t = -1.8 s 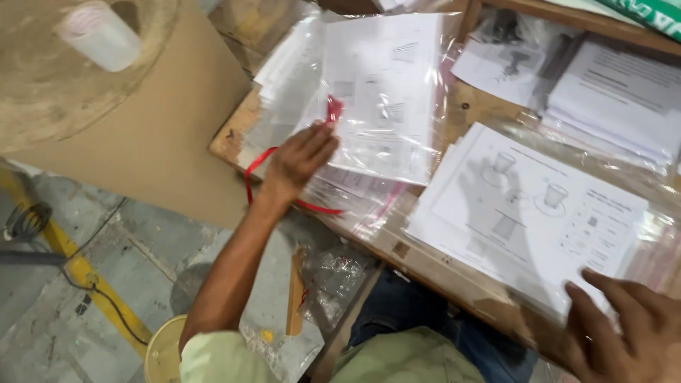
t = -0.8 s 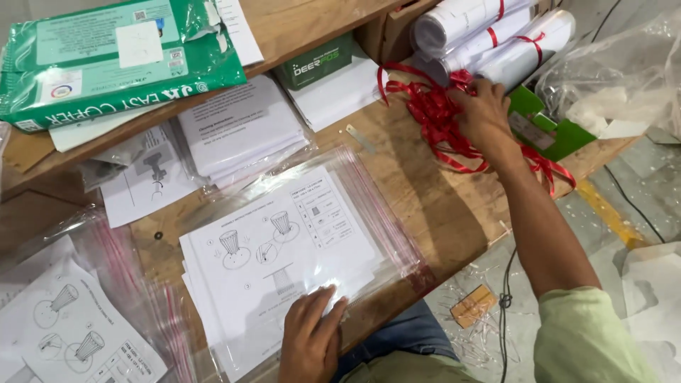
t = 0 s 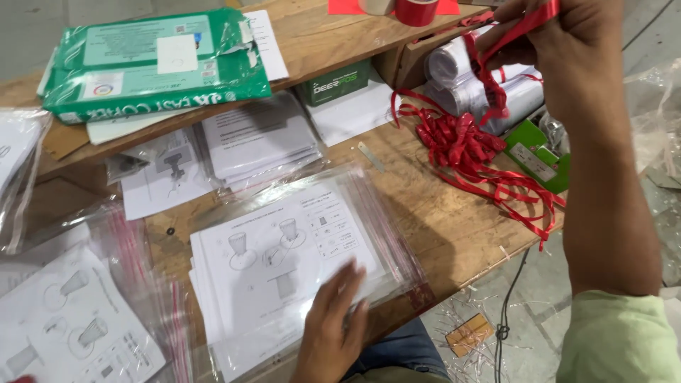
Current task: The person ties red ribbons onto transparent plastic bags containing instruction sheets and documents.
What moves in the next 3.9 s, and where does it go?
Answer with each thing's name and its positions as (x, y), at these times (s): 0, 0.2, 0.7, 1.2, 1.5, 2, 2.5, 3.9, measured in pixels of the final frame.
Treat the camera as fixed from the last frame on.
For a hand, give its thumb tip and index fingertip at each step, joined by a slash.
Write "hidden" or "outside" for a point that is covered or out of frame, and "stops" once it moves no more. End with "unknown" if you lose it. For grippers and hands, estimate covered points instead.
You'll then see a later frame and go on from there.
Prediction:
clear plastic bag with instruction sheet: (289, 261) (289, 261) (289, 261) (289, 261) (289, 261) (283, 261) (272, 265) (229, 292)
red ribbon-tied packet: (492, 85) (380, 196) (404, 276) (420, 318) (463, 338) (483, 289) (455, 294) (284, 348)
left hand: (366, 303)/(361, 271) (428, 271)/(350, 207) (419, 282)/(402, 247) (408, 340)/(415, 330) (445, 358)/(441, 341) (384, 258)/(351, 236) (347, 294)/(348, 288) (238, 342)/(228, 321)
right hand: (538, 4)/(521, 17) (457, 114)/(463, 138) (461, 236)/(472, 247) (577, 273)/(565, 262) (475, 345)/(462, 318) (502, 304)/(497, 303) (476, 306)/(470, 311) (304, 352)/(300, 347)

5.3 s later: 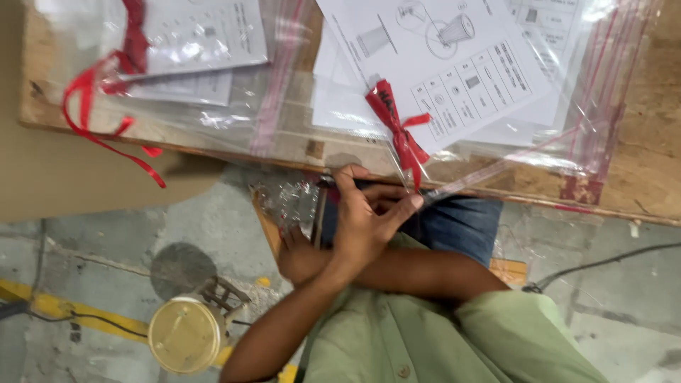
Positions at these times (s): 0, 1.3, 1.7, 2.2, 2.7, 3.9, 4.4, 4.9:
clear plastic bag with instruction sheet: (447, 64) (432, 61) (432, 56) (436, 61) (434, 53) (451, 57) (449, 56) (451, 47)
red ribbon-tied packet: (399, 133) (391, 125) (391, 123) (389, 124) (387, 118) (392, 124) (392, 123) (392, 115)
left hand: (416, 198)/(372, 173) (403, 187)/(367, 154) (400, 187)/(367, 155) (390, 184)/(355, 155) (383, 200)/(372, 164) (387, 166)/(378, 161) (382, 157)/(370, 160) (383, 147)/(374, 148)
right hand: (357, 310)/(356, 303) (422, 210)/(420, 189) (417, 210)/(411, 187) (507, 193)/(514, 183) unknown

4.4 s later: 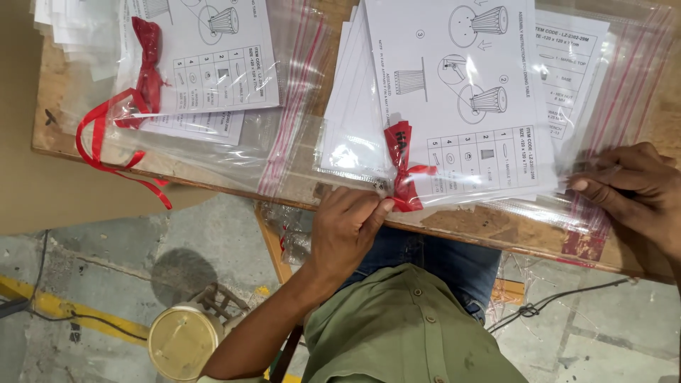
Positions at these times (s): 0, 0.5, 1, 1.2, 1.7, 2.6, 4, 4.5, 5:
clear plastic bag with instruction sheet: (460, 101) (460, 94) (458, 92) (455, 92) (453, 94) (479, 96) (465, 96) (479, 106) (453, 62)
red ribbon-tied packet: (402, 170) (407, 158) (489, 129) (521, 129) (510, 137) (414, 167) (510, 119) (464, 148) (276, 183)
left hand: (391, 203)/(379, 204) (393, 193)/(384, 194) (397, 178)/(386, 190) (400, 179)/(388, 190) (399, 181)/(386, 192) (395, 179)/(376, 195) (461, 232)/(454, 166) (461, 236)/(444, 167) (343, 175)/(347, 143)
right hand: (584, 193)/(577, 180) (574, 185)/(567, 178) (573, 178)/(573, 178) (572, 179)/(570, 180) (577, 185)/(576, 178) (571, 196)/(580, 201) (488, 198)/(519, 155) (533, 218)/(541, 180) (541, 196)/(549, 179)

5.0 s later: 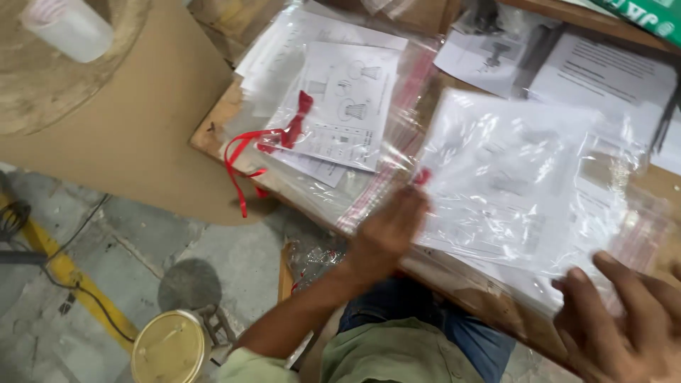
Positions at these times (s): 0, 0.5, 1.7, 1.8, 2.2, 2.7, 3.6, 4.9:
clear plastic bag with instruction sheet: (505, 181) (345, 73) (338, 90) stops
red ribbon-tied packet: (421, 179) hidden (328, 98) stops
clear plastic bag with instruction sheet: hidden (537, 199) (565, 202) (569, 201) (578, 178) (516, 159) (505, 152) (499, 147)
red ribbon-tied packet: hidden hidden hidden hidden outside outside (502, 251) (463, 249)
left hand: (406, 222)/(421, 199) (302, 118)/(311, 97) (438, 217)/(491, 199) (437, 218)/(491, 201) (447, 243)/(492, 230) (498, 251)/(496, 224) (493, 217)/(492, 215) (491, 212)/(499, 196)
right hand: (562, 288)/(571, 272) (570, 272)/(572, 257) (673, 336)/outside outside outside outside (520, 272)/(509, 255) (473, 243)/(467, 245)

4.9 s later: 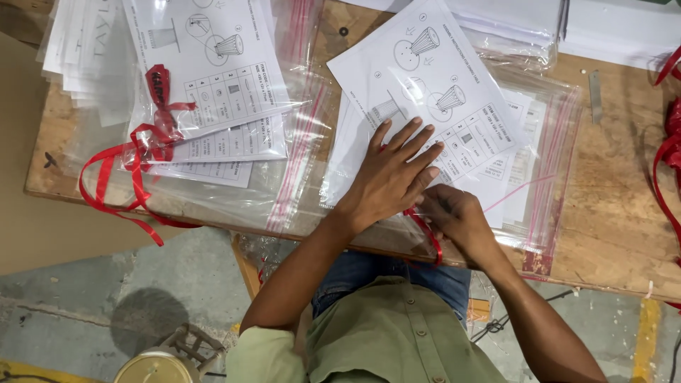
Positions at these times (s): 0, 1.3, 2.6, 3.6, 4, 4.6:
clear plastic bag with instruction sheet: (426, 98) (432, 105) (437, 116) (428, 114) stops
red ribbon-tied packet: (415, 213) (396, 166) (397, 171) (392, 170) stops
left hand: (434, 171)/(437, 146) (397, 253)/(398, 239) (397, 252)/(410, 227) (393, 251)/(403, 227) stops
right hand: (423, 205)/(418, 206) (415, 269)/(429, 271) (428, 261)/(416, 240) (430, 253)/(420, 242) (513, 239)/(510, 227) (451, 250)/(442, 237)

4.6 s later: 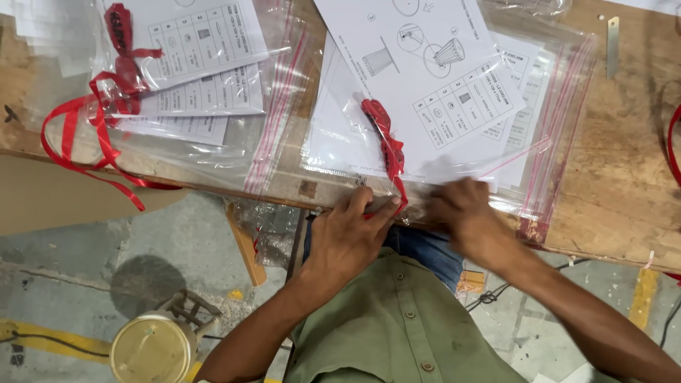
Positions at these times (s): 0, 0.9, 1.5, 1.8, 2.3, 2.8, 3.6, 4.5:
clear plastic bag with instruction sheet: (426, 69) (431, 67) (441, 76) (438, 80) (425, 82) stops
red ribbon-tied packet: (385, 136) (390, 148) (401, 153) (398, 153) (389, 160) (380, 157) stops
left hand: (386, 223)/(396, 200) (395, 232)/(404, 197) (397, 203)/(404, 195) (396, 213)/(404, 199) (387, 219)/(395, 202) (380, 207)/(379, 199) (363, 195)/(365, 180) (391, 210)/(380, 189)
right hand: (447, 221)/(438, 208) (568, 168)/(576, 149) (557, 136)/(544, 124) (561, 142)/(543, 139) (549, 166)/(527, 143) (531, 128)/(529, 126) stops

